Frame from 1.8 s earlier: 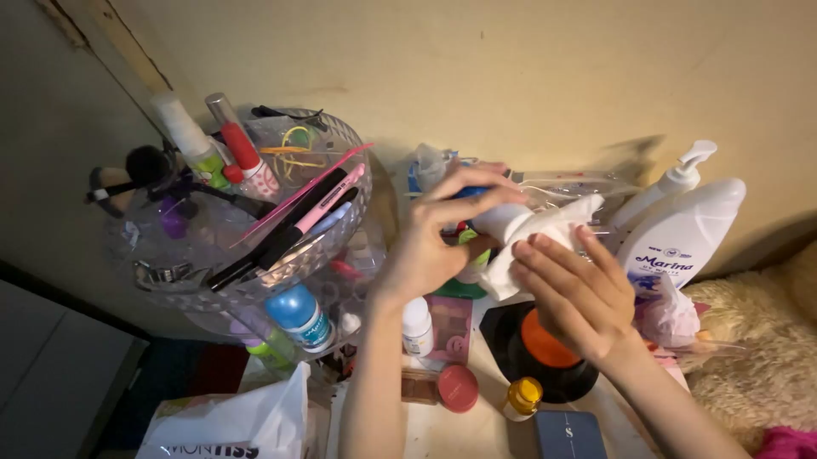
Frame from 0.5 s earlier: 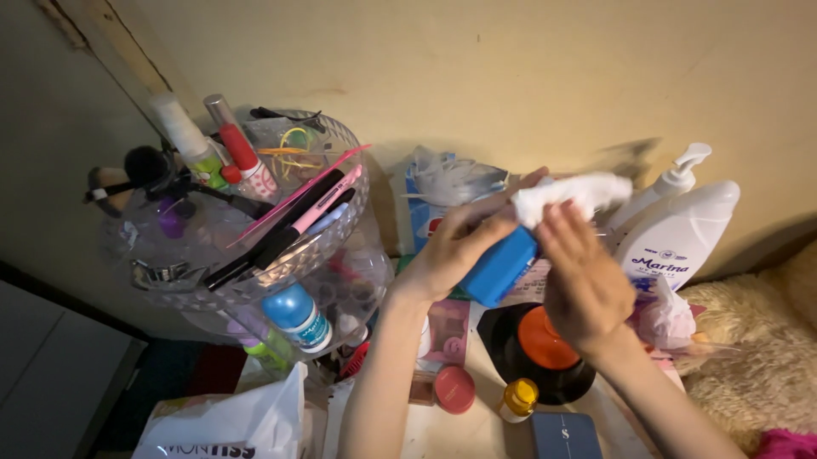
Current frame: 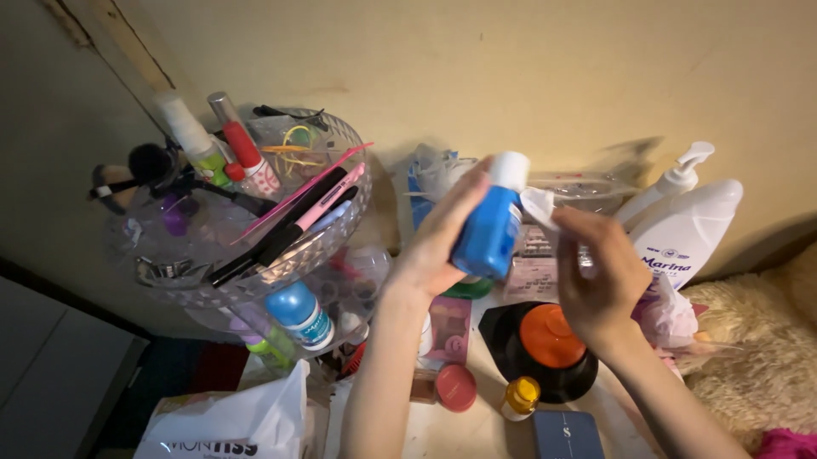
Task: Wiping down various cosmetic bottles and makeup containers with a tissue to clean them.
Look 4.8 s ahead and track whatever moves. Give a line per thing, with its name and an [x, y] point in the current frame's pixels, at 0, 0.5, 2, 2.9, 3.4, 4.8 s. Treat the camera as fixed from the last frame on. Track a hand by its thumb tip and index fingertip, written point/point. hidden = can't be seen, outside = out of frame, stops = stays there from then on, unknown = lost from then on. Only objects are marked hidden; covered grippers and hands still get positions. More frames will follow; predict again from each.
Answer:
blue bottle with white cap: [493, 223] [487, 231] [496, 212] [506, 242] stops
white wiping tissue: [541, 210] [517, 240] [496, 267] [488, 284] [489, 288] [494, 280]
left hand: [480, 176]/[500, 158] [475, 176]/[483, 174] [476, 176]/[452, 156] [503, 195]/[543, 179] [513, 217]/[550, 194] [500, 200]/[536, 223]
right hand: [568, 232]/[564, 217] [524, 262]/[523, 250] [503, 295]/[492, 278] [485, 322]/[470, 309] [495, 339]/[470, 318] [493, 330]/[480, 311]

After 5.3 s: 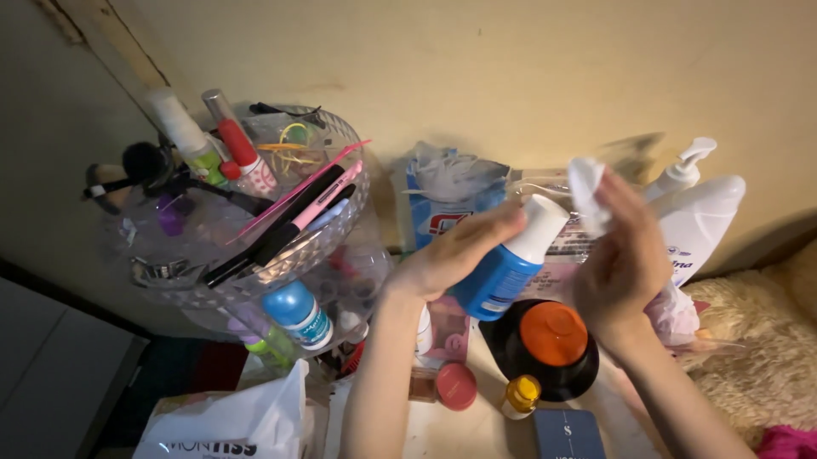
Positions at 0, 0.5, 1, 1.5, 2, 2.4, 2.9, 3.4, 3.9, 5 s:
blue bottle with white cap: [511, 261] [488, 230] [480, 235] [429, 267] [406, 286] [407, 281] [416, 270] [421, 264] stops
white wiping tissue: [587, 193] [542, 235] [530, 253] [481, 266] [454, 282] [456, 280] [464, 271] [471, 270] [471, 264] [470, 263]
clear rotating cosmetic organizer: [253, 232] [253, 232] [253, 232] [253, 232] [264, 250] [268, 261] [272, 259] [276, 252] [266, 257] [250, 263]
left hand: [515, 217]/[537, 218] [505, 207]/[471, 183] [511, 244]/[460, 200] [227, 404]/[188, 385] [285, 375]/[217, 347] [226, 389]/[148, 370] [282, 382]/[239, 343] [266, 379]/[239, 344] [213, 392]/[141, 372] [235, 376]/[214, 341]
right hand: [620, 225]/[595, 190] [571, 231]/[529, 205] [501, 273]/[499, 229] [449, 300]/[444, 254] [425, 313]/[412, 267] [426, 308]/[413, 266] [437, 298]/[427, 259] [440, 293]/[430, 252] stops

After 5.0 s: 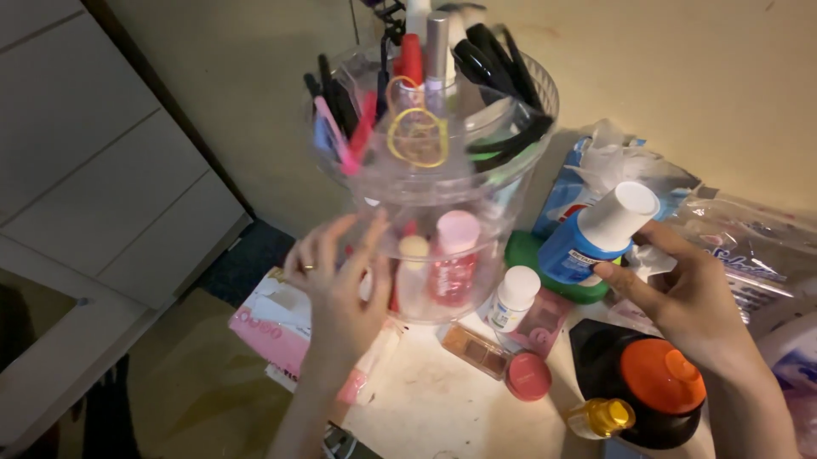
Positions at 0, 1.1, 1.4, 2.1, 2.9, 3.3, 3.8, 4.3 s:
blue bottle with white cap: [592, 237] [593, 237] [589, 239] [593, 236] [524, 252] [466, 238] [452, 234] [450, 231]
white wiping tissue: [650, 261] [651, 261] [647, 264] [651, 261] [585, 269] [513, 249] hidden hidden
left hand: [386, 261]/[388, 222] [401, 265]/[391, 231] [440, 271]/[448, 237] [414, 283]/[402, 239] [397, 280]/[365, 232] [389, 277]/[357, 231] [394, 282]/[367, 234] [398, 283]/[371, 234]
right hand: [604, 271]/[609, 228] [603, 271]/[609, 237] [600, 273]/[605, 229] [601, 271]/[611, 233] [545, 290]/[551, 238] [484, 266]/[488, 212] [466, 256]/[481, 211] [458, 244]/[474, 214]

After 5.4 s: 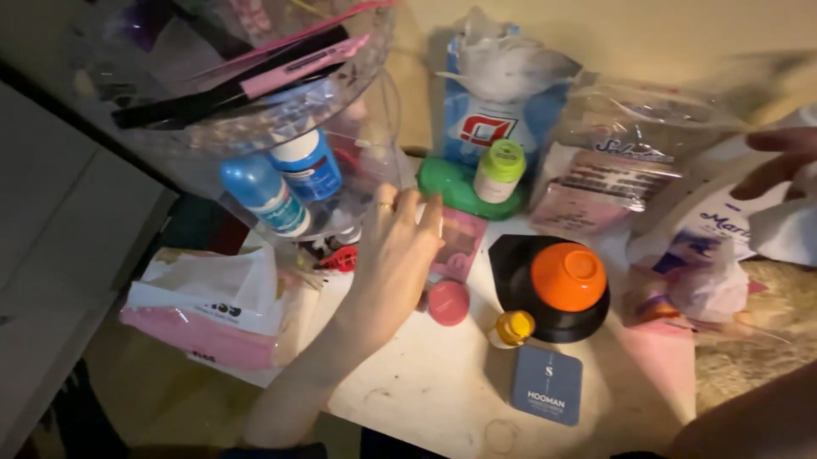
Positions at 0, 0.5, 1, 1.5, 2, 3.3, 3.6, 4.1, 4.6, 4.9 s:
white wiping tissue: hidden [667, 238] [647, 191] [722, 119] [486, 223] [569, 176] [561, 162] [572, 148] [523, 183] [568, 121]
small white lotion bottle: hidden [628, 213] [636, 140] [588, 121] [568, 126] [575, 139] [565, 139] [557, 124] [523, 91] [544, 109]
left hand: [434, 239]/[434, 190] [687, 217]/[634, 147] [667, 96]/[685, 93] [604, 41]/[634, 69] [592, 53]/[629, 82] [585, 97]/[622, 109] [575, 80]/[615, 115] [564, 51]/[614, 109] outside/[583, 67] [542, 12]/[611, 78]

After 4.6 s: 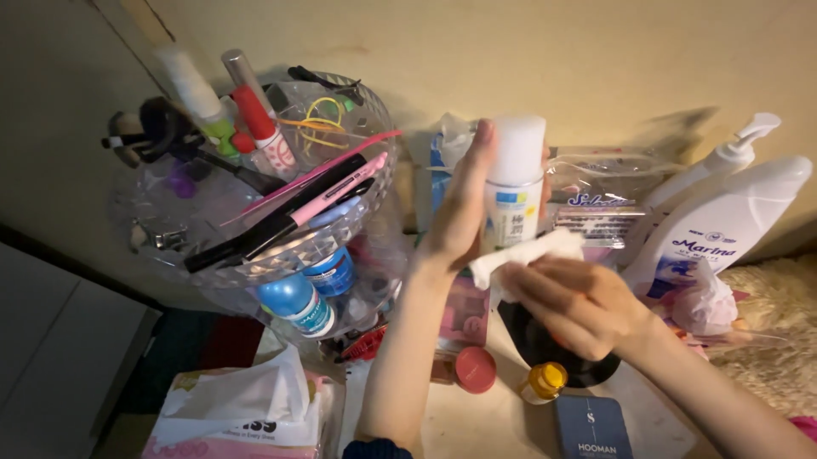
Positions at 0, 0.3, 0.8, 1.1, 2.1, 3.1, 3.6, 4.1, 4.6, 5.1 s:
white wiping tissue: [523, 255] [546, 200] [577, 191] [569, 207] [542, 245] [544, 273] [540, 257] [534, 260] [539, 253] [540, 263]
small white lotion bottle: [514, 194] [534, 202] [554, 200] [548, 204] [541, 206] [528, 205] [535, 205] [530, 203] [532, 205] [531, 199]
left hand: [482, 127]/[545, 158] [508, 132]/[569, 163] [542, 144]/[578, 163] [553, 168]/[573, 157] [525, 142]/[571, 165] [505, 133]/[561, 175] [520, 140]/[568, 157] [506, 133]/[569, 155] [502, 130]/[577, 152] [497, 134]/[567, 167]
right hand: [534, 298]/[517, 274] [550, 245]/[539, 229] [570, 225]/[558, 213] [550, 246]/[549, 241] [538, 286]/[520, 264] [538, 320]/[532, 302] [541, 277]/[535, 266] [536, 287]/[530, 269] [544, 273]/[535, 261] [543, 286]/[532, 275]

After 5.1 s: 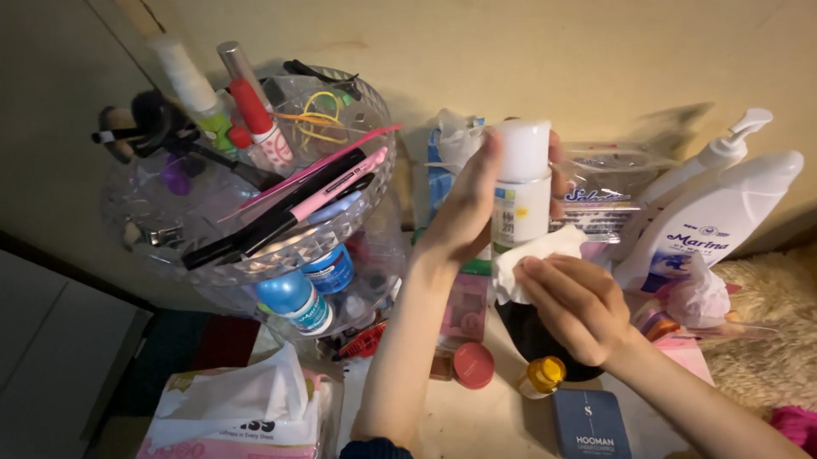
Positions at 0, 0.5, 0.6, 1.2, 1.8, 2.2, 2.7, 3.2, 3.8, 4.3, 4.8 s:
white wiping tissue: [531, 258] [550, 185] [541, 200] [521, 229] [536, 217] [513, 241] [517, 246] [532, 227] stops
left hand: [486, 130]/[556, 162] [527, 147]/[547, 143] [519, 141]/[553, 140] [498, 132]/[556, 134] [519, 149]/[537, 138] [488, 125]/[544, 122] [495, 128]/[552, 136] [521, 151]/[560, 155] [511, 141]/[556, 152] [496, 135]/[561, 141] [525, 158]/[557, 135]
right hand: [534, 281]/[524, 270] [556, 225]/[542, 209] [549, 228]/[542, 213] [531, 250]/[521, 237] [533, 249]/[522, 234] [520, 264]/[506, 251] [525, 271]/[515, 257] [543, 257]/[530, 240] [528, 260]/[518, 247] stops

